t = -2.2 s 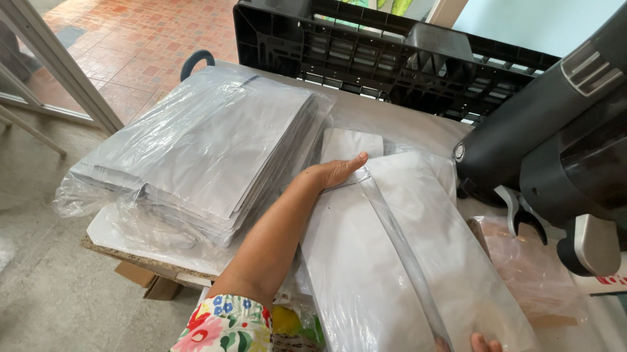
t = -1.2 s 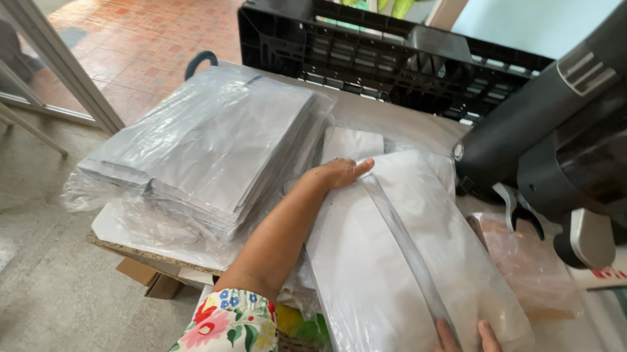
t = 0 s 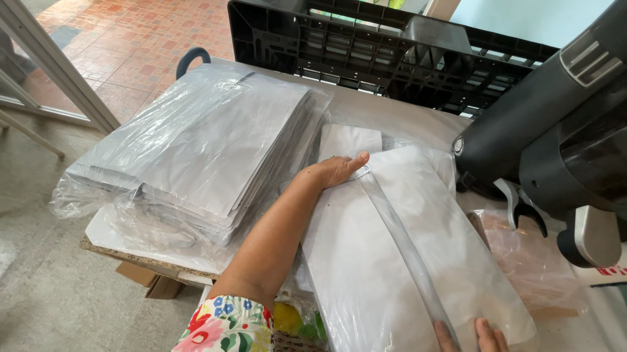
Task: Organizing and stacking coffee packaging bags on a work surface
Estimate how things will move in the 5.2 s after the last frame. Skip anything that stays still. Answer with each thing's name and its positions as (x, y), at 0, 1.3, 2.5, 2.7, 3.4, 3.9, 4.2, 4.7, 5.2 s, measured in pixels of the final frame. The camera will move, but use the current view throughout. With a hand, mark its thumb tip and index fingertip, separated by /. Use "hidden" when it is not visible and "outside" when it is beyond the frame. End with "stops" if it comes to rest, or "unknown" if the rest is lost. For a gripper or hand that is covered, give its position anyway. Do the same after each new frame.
plastic-wrapped pack of white coffee bags: (408, 256) (407, 255) (410, 249) (410, 259) (399, 285) (398, 281) (397, 284) (400, 284) (392, 278)
left hand: (367, 153)/(355, 166) (366, 151)/(355, 164) (370, 153)/(352, 170) (368, 163)/(350, 171) (363, 175)/(344, 183) (368, 182)/(343, 186) stops

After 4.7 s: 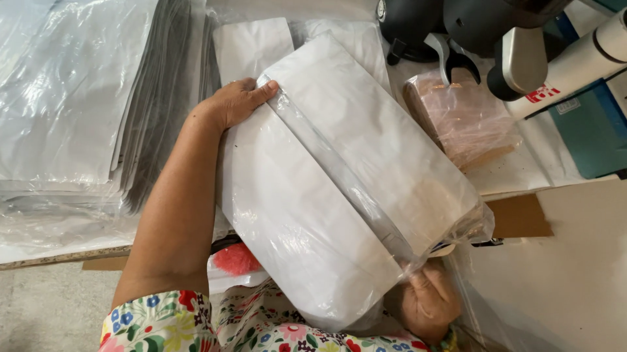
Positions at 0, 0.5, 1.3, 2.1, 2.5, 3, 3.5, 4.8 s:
left hand: (277, 82)/(259, 93) (277, 85)/(261, 99) (276, 84)/(259, 95) (264, 69)/(259, 84) stops
right hand: (399, 262)/(409, 263) (414, 278)/(418, 269) (406, 273)/(415, 263) (398, 272)/(401, 265) (398, 279)/(402, 262) (397, 278)/(401, 264) (398, 272)/(397, 259) (412, 281)/(409, 270)

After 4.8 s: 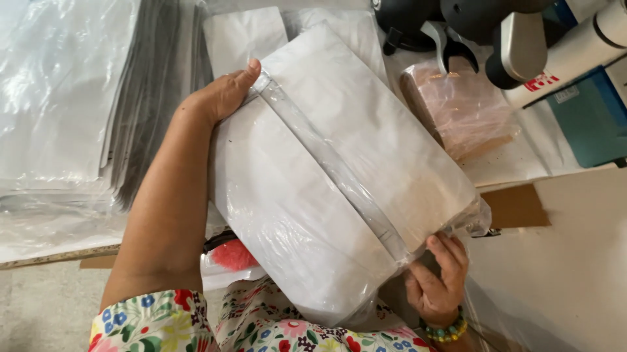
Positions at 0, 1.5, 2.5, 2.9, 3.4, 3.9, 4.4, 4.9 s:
right hand: (413, 273)/(410, 262) (412, 258)/(417, 273) (409, 260)/(415, 251) (404, 263)/(398, 248) (380, 279)/(383, 232) (379, 284)/(392, 232) (419, 282)/(400, 246) (390, 256)/(381, 230)

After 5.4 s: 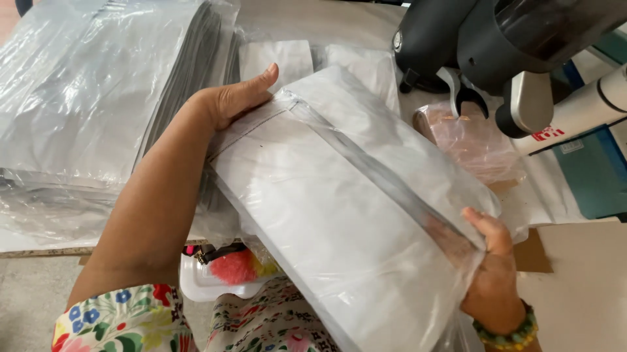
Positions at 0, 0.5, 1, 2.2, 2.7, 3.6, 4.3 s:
plastic-wrapped pack of white coffee bags: (358, 203) (360, 197) (359, 200) (367, 192) (364, 191) (333, 169) (313, 173)
left hand: (273, 60)/(276, 104) (295, 83)/(288, 105) (289, 84)/(277, 106) (344, 67)/(311, 73) (314, 112)/(283, 84) (295, 289)/(313, 277) (289, 315)/(299, 267)
right hand: (436, 260)/(464, 217) (405, 253)/(402, 229) (412, 261)/(411, 234) (418, 247)/(409, 221) (423, 282)/(421, 262) (356, 317)/(344, 293) (398, 167)/(402, 149)

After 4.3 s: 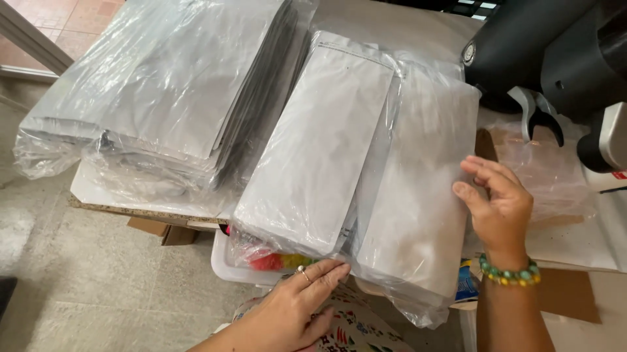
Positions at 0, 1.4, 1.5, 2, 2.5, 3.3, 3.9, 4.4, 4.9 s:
plastic-wrapped pack of white coffee bags: (370, 176) (360, 186) (359, 184) (354, 178) (354, 174) (359, 175) (355, 178) (348, 188) (353, 192)
left hand: (331, 309)/(348, 265) (384, 301)/(347, 256) (386, 308)/(345, 245) (336, 261)/(351, 224) (353, 233)/(323, 199) (366, 256)/(376, 225) (322, 262)/(329, 229) (286, 253)/(305, 251) (327, 276)/(328, 259)
right hand: (456, 183)/(464, 165) (401, 84)/(406, 92) (400, 86)/(406, 85) (400, 84)/(407, 87) (402, 82)/(408, 80) (401, 85)/(401, 82) (414, 100)/(419, 111) (421, 112)/(430, 126) (427, 115)/(427, 128)

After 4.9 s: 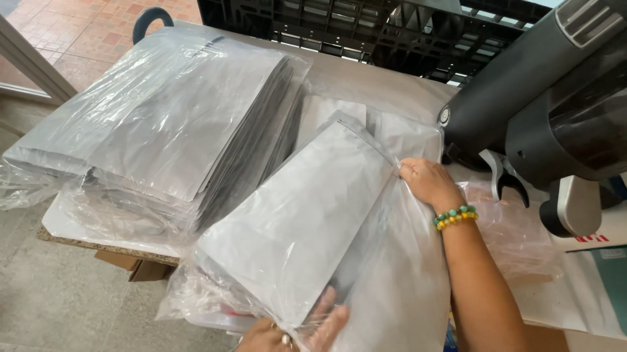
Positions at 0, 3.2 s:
plastic-wrapped pack of white coffee bags: (335, 240) (384, 240)
right hand: (406, 171)/(406, 182) outside

